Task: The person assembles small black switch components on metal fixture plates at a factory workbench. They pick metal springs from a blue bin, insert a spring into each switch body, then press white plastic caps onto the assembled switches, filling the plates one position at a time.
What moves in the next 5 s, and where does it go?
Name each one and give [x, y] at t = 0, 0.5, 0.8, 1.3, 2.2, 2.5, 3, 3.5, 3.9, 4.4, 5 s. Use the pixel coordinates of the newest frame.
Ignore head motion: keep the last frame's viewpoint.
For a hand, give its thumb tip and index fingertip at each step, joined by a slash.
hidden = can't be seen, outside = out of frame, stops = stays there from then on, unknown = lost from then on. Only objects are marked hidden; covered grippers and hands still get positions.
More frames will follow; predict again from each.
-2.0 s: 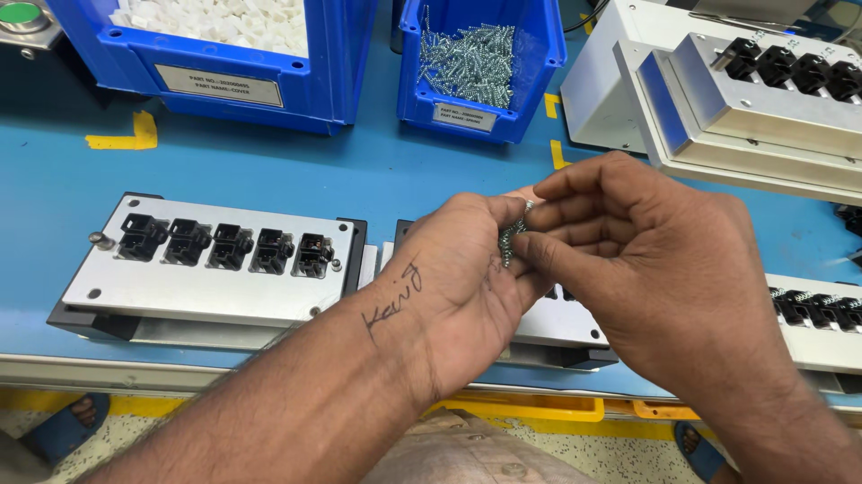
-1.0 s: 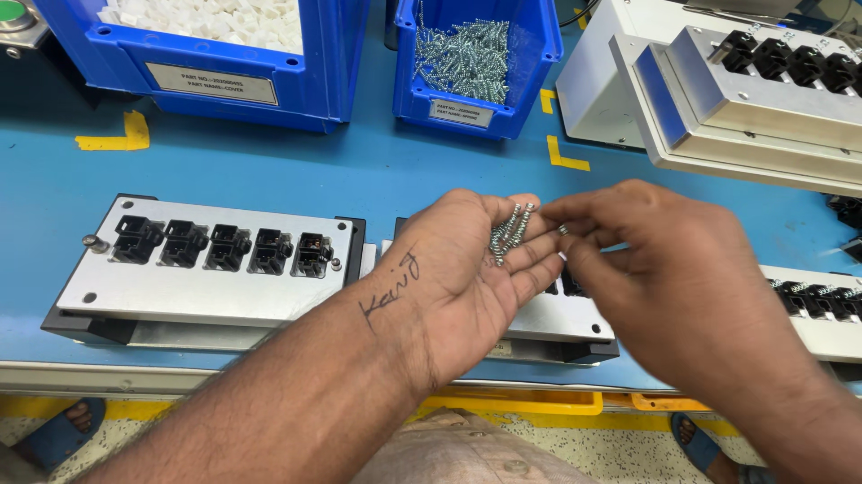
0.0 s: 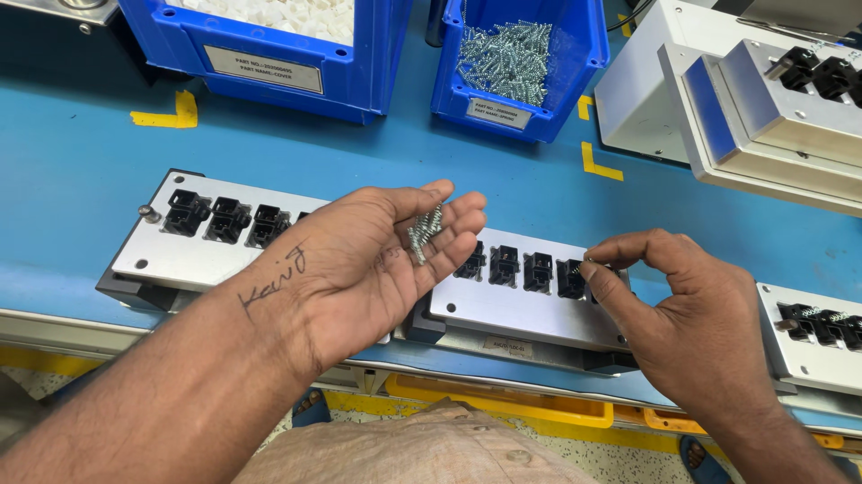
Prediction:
bunch of metal springs: [426, 231] [472, 253] [500, 241] [522, 229] [501, 197] [491, 194] [484, 196] [504, 205] [482, 233] [518, 193] [479, 181]
small metal spring: [587, 263] [600, 272] [609, 278] [609, 278] [609, 278] [609, 278] [609, 278] [609, 278] [609, 278] hidden hidden
small metal spring: hidden hidden [531, 219] [552, 214] [577, 231] [546, 258] [546, 259] stops
small metal spring: hidden hidden hidden hidden hidden hidden hidden hidden [535, 220] [550, 232] [501, 257]
left hand: [434, 182]/[455, 199] [498, 218]/[507, 209] [532, 229]/[534, 218] [550, 236]/[552, 237] [511, 204]/[511, 227] [498, 206]/[504, 215] [492, 202]/[497, 228] [506, 224]/[514, 232] [546, 230]/[544, 230] [502, 195]/[518, 239] [461, 189]/[475, 230]
right hand: [592, 279]/[601, 266] [590, 277]/[578, 264] [579, 228]/[570, 210] [579, 203]/[586, 195] [607, 223]/[621, 205] [559, 258]/[574, 254] [561, 262]/[567, 256] [561, 251]/[555, 230] [570, 207]/[565, 198] [582, 225]/[585, 223] [528, 258]/[533, 244]

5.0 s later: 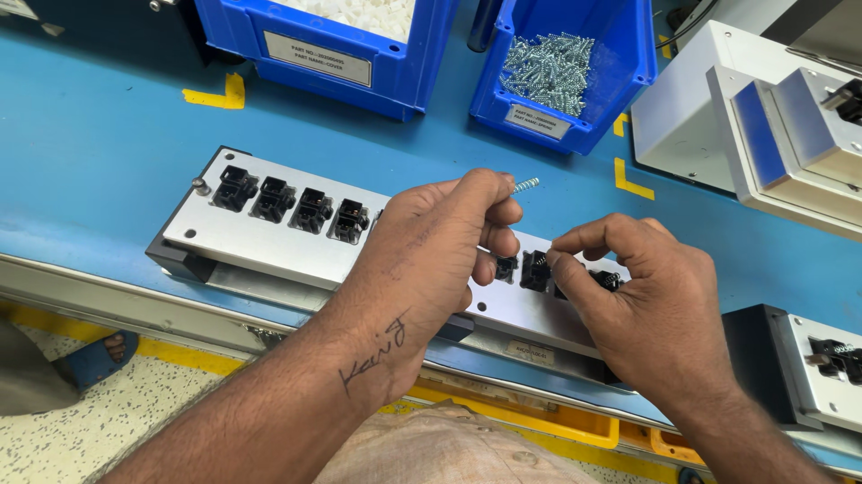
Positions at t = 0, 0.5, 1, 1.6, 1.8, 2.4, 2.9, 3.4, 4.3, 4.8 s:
bunch of metal springs: [523, 186] [516, 189] [475, 211] [429, 236] [426, 228] [435, 209] [455, 218] [425, 182] [301, 162] [336, 169]
small metal spring: hidden hidden [557, 208] [515, 243] [511, 251] [505, 253] [505, 253] [505, 253] hidden hidden
small metal spring: hidden hidden hidden hidden hidden hidden [460, 208] [424, 173] [400, 218] [391, 222]
left hand: [504, 192]/[512, 233] [498, 192]/[511, 233] [542, 218]/[547, 266] [438, 169]/[455, 190] [434, 195]/[446, 192] [446, 216]/[457, 200] [468, 224]/[466, 176] [425, 184]/[437, 212] [304, 143]/[320, 173] [325, 177]/[345, 210]
right hand: [558, 267]/[563, 254] [557, 276]/[545, 250] [590, 213]/[582, 201] [534, 246]/[544, 237] [526, 255]/[535, 247] [531, 236]/[513, 227] [491, 199]/[491, 202] [474, 177]/[482, 165] [430, 227]/[443, 216] [421, 236]/[414, 213]

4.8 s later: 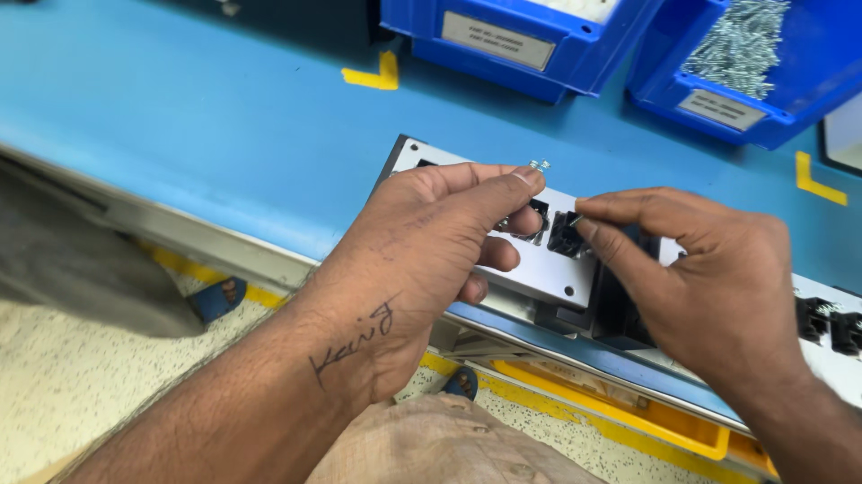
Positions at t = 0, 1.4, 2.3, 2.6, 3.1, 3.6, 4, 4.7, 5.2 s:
bunch of metal springs: [536, 169] [469, 119] [477, 130] [492, 147] [495, 186] [531, 157] [524, 146] [440, 108] hidden
small metal spring: hidden [590, 205] [564, 226] [548, 217] stops
small metal spring: hidden hidden hidden hidden [516, 188] [550, 174] [541, 159] [533, 216] hidden
left hand: [529, 179]/[534, 212] [446, 127]/[478, 153] [450, 149]/[484, 154] [465, 156]/[498, 167] [473, 195]/[505, 196] [500, 157]/[531, 184] [501, 139]/[530, 159] [423, 104]/[451, 131] [467, 162]/[500, 147]
right hand: [596, 239]/[588, 213] [620, 213]/[629, 205] [574, 241]/[590, 227] [568, 212]/[568, 193] [559, 200]/[566, 192] [571, 182]/[601, 170] [594, 127]/[606, 113] [545, 226]/[553, 216] [532, 186]/[548, 160]

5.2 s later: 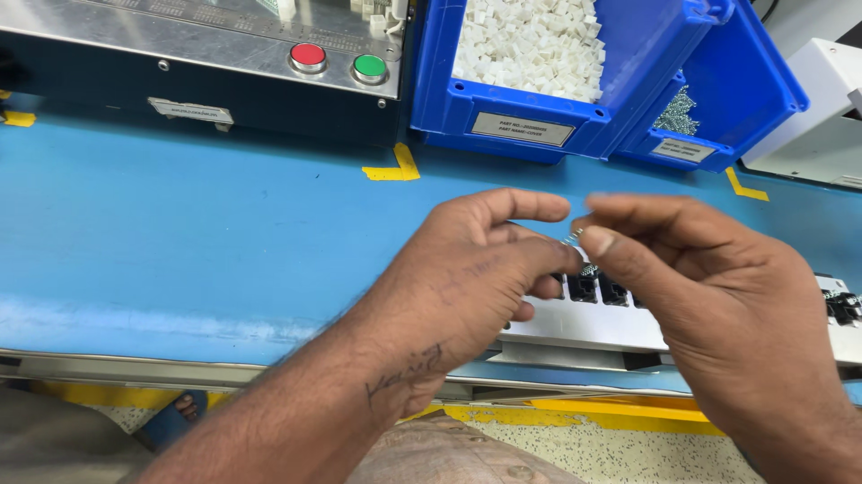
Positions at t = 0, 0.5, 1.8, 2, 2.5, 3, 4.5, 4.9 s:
small metal spring: [572, 239] [558, 261] [549, 267] [560, 264] stops
few tangled metal springs: hidden hidden hidden hidden hidden [636, 107] [600, 136] [607, 130]
left hand: [570, 251]/[565, 224] [509, 238]/[521, 216] [488, 212]/[507, 210] [547, 193]/[558, 181] [608, 236]/[596, 221] [644, 236]/[638, 221] [588, 142]/[594, 181] [602, 155]/[590, 143]
right hand: [608, 254]/[603, 226] [578, 264]/[580, 242] [576, 285]/[573, 269] [682, 186]/[674, 168] [601, 109]/[592, 102] [650, 82]/[646, 85] [633, 126]/[619, 127] [630, 147]/[625, 125]

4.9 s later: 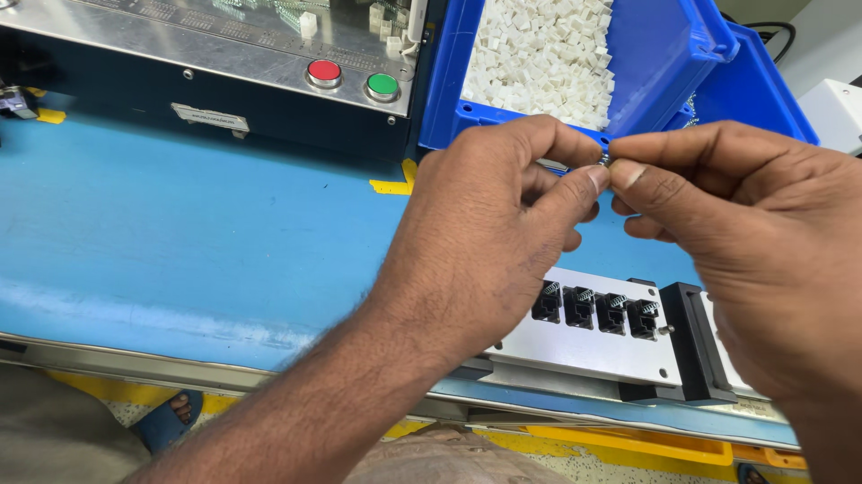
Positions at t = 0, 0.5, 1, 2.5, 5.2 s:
few tangled metal springs: [603, 159] [608, 191] [634, 156] [475, 119] hidden
small metal spring: hidden hidden [656, 145] [551, 267] [508, 284]
left hand: [595, 183]/[586, 170] [592, 208]/[591, 214] [613, 128]/[642, 181] [488, 111]/[504, 137] [555, 14]/[526, 30]
right hand: [625, 177]/[623, 154] [647, 191]/[626, 181] [715, 135]/[719, 117] [577, 275]/[580, 260] [808, 320]/[787, 318]

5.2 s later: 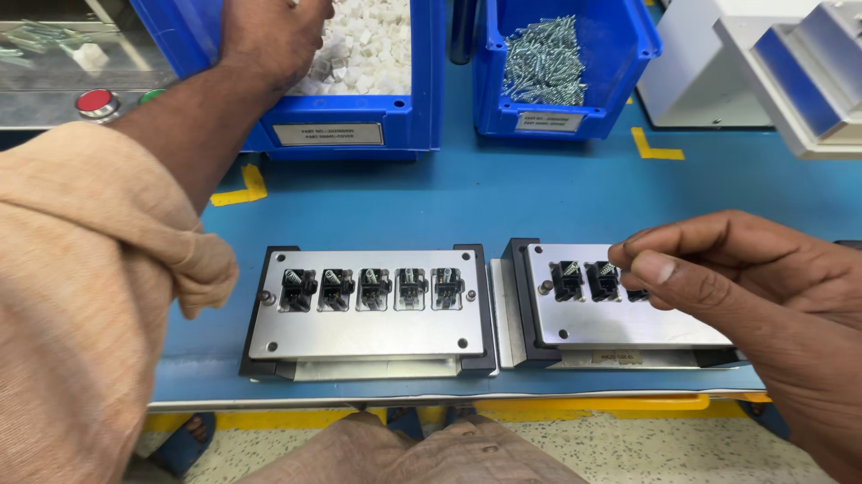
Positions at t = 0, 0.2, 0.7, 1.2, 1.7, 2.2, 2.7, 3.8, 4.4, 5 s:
handful of white plastic caps: hidden hidden hidden hidden [379, 103] [397, 112] [478, 93] [855, 265] outside hidden
white plastic cap: hidden hidden hidden hidden [427, 119] [417, 138] [498, 155] outside outside hidden
left hand: outside outside [270, 51]/[298, 73] [240, 35]/[293, 50] [319, 76]/[363, 21] [335, 70]/[384, 15] [424, 39]/[478, 0] [858, 209]/[860, 230] outside outside
right hand: [649, 250]/[646, 251] [636, 209]/[632, 215] [558, 234]/[554, 241] [528, 213]/[527, 219] [403, 130]/[415, 82] [424, 141]/[437, 113] [530, 164]/[524, 137] outside outside outside

